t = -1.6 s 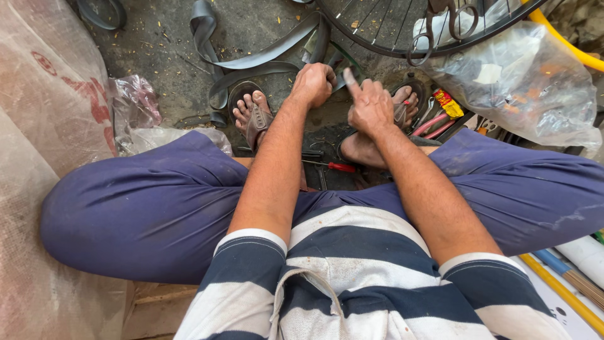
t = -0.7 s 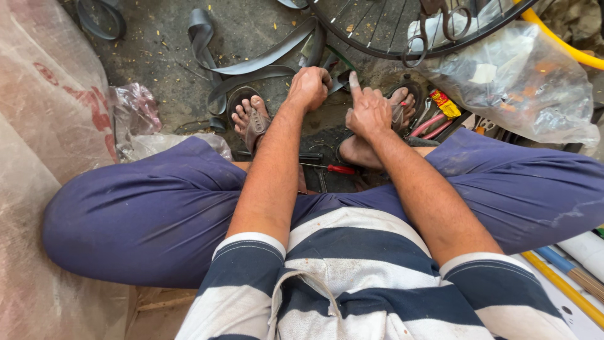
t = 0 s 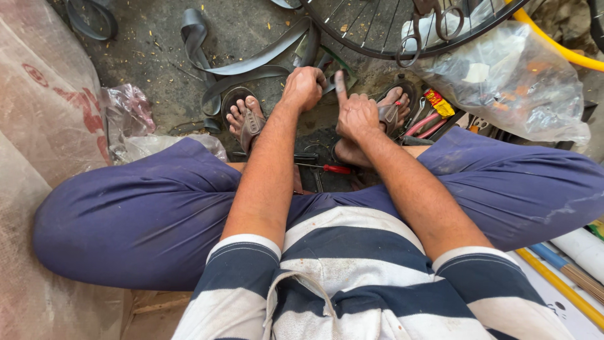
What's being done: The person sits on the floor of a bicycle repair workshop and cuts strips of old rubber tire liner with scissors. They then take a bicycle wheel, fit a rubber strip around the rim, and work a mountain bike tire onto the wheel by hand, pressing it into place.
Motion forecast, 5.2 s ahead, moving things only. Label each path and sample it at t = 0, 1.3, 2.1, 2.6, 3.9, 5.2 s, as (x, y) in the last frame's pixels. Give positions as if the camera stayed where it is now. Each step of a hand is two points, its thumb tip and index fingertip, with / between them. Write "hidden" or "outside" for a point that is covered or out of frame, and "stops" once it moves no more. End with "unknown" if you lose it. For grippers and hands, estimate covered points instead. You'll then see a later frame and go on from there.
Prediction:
left hand: (317, 85)/(325, 82) (317, 85)/(326, 82) (317, 89)/(324, 85) (314, 89)/(321, 84) (315, 87)/(312, 76) (314, 87)/(312, 76)
right hand: (345, 121)/(343, 71) (342, 128)/(348, 77) (338, 111)/(332, 66) (334, 109)/(334, 64) (339, 104)/(330, 60) (336, 120)/(343, 71)

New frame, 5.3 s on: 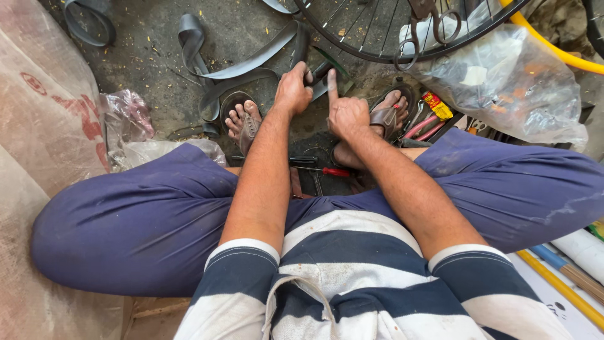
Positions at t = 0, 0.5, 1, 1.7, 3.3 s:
long gray rubber strip: (299, 47) (299, 47) (300, 47) (300, 49) (286, 50)
left hand: (309, 88)/(307, 77) (310, 89)/(309, 77) (312, 89)/(312, 76) (310, 90)/(314, 77) (282, 48)/(285, 33)
right hand: (332, 119)/(338, 72) (329, 107)/(335, 70) (329, 108)/(331, 71) (328, 98)/(334, 54) (594, 223)/outside

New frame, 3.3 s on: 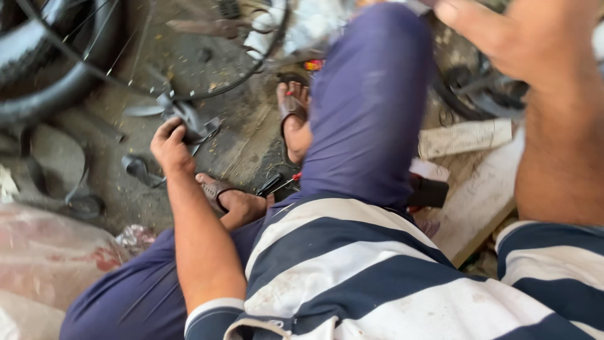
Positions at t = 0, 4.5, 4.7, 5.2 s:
long gray rubber strip: (187, 121) (240, 124) (198, 144) (186, 132)
right hand: (444, 27)/(464, 5) (287, 68)/(281, 12) (254, 106)/(250, 83) (237, 108)/(223, 90)

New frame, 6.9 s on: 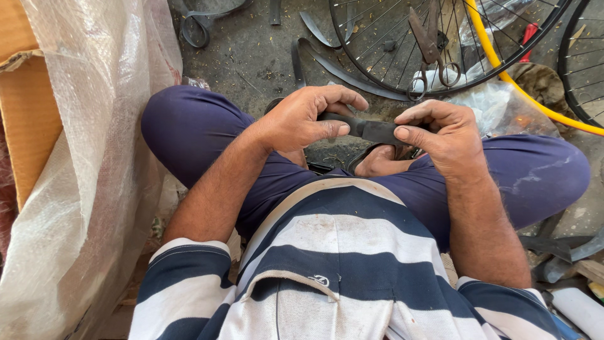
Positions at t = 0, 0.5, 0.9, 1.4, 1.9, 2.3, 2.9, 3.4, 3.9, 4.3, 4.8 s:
long gray rubber strip: (370, 130) (372, 132) (371, 134) (377, 131) (370, 129) (376, 132) outside (293, 58) (196, 35) (284, 34) (293, 22)
large metal scissors: (429, 51) (429, 51) (429, 51) (429, 51) (429, 51) (429, 51) (428, 45) (431, 91) (368, 127) (371, 123) (365, 108)
left hand: (346, 133)/(363, 104) (356, 139)/(370, 110) (359, 142)/(372, 117) (363, 134)/(378, 112) (348, 126)/(337, 122) (349, 137)/(353, 129) (178, 12)/outside (308, 96)/(310, 85) (179, 41)/(173, 25) (312, 71)/(318, 53) (300, 61)/(300, 44)
right hand: (399, 133)/(402, 120) (391, 133)/(393, 121) (387, 134)/(389, 122) (381, 143)/(384, 124) (396, 119)/(417, 137) (377, 122)/(400, 124) (435, 30)/(433, 38) (441, 72)/(442, 76) (363, 139)/(369, 125) (367, 133)/(369, 126) (359, 116)/(363, 113)

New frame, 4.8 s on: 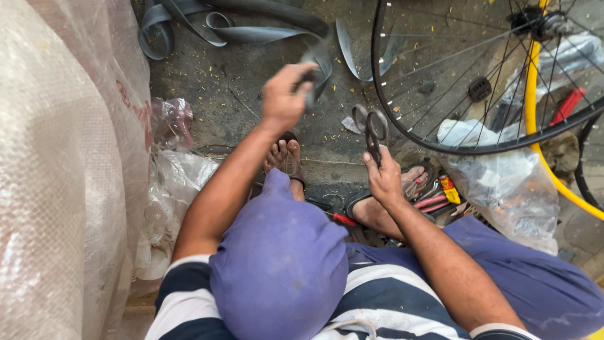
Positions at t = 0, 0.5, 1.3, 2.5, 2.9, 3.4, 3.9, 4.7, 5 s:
long gray rubber strip: (311, 33) (266, 53) (305, 52) (314, 48) stops
large metal scissors: (373, 142) (287, 161) (353, 128) (340, 102) (338, 105) (327, 101) (334, 94) (351, 105) (338, 98)
left hand: (311, 86)/(316, 67) (300, 95)/(312, 80) (311, 96)/(323, 88) (294, 114)/(324, 66) stops
right hand: (366, 153)/(369, 147) (302, 173)/(300, 158) (352, 140)/(356, 132) (342, 116)/(348, 110) (337, 120)/(343, 112) (335, 117)/(343, 118) (342, 109)/(349, 105) stops

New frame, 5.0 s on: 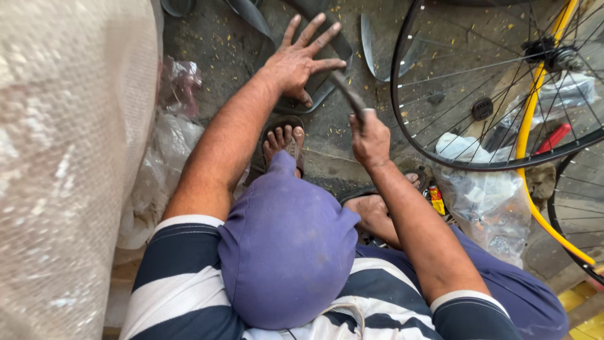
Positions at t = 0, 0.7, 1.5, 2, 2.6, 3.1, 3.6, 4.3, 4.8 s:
long gray rubber strip: (342, 45) (341, 46) (343, 46) (342, 46) (314, 23) (321, 39) (415, 138) (467, 251) (446, 239)
large metal scissors: (355, 102) (356, 99) (346, 101) (344, 100) (348, 116) (355, 134) (359, 142) stops
left hand: (304, 110)/(343, 64) (302, 110)/(342, 65) (303, 110)/(343, 64) (302, 110)/(343, 63) (319, 94)/(336, 63) (361, 89)/(362, 88) (339, 167)/(353, 147) (449, 269)/(502, 257) (437, 260)/(465, 247)
right hand: (353, 114)/(361, 114) (350, 112)/(360, 115) (342, 116)/(353, 119) (341, 117)/(352, 120) (352, 130)/(363, 125) (372, 131)/(375, 117) (514, 127)/(505, 88) (465, 249)/(506, 251) (439, 229)/(459, 228)

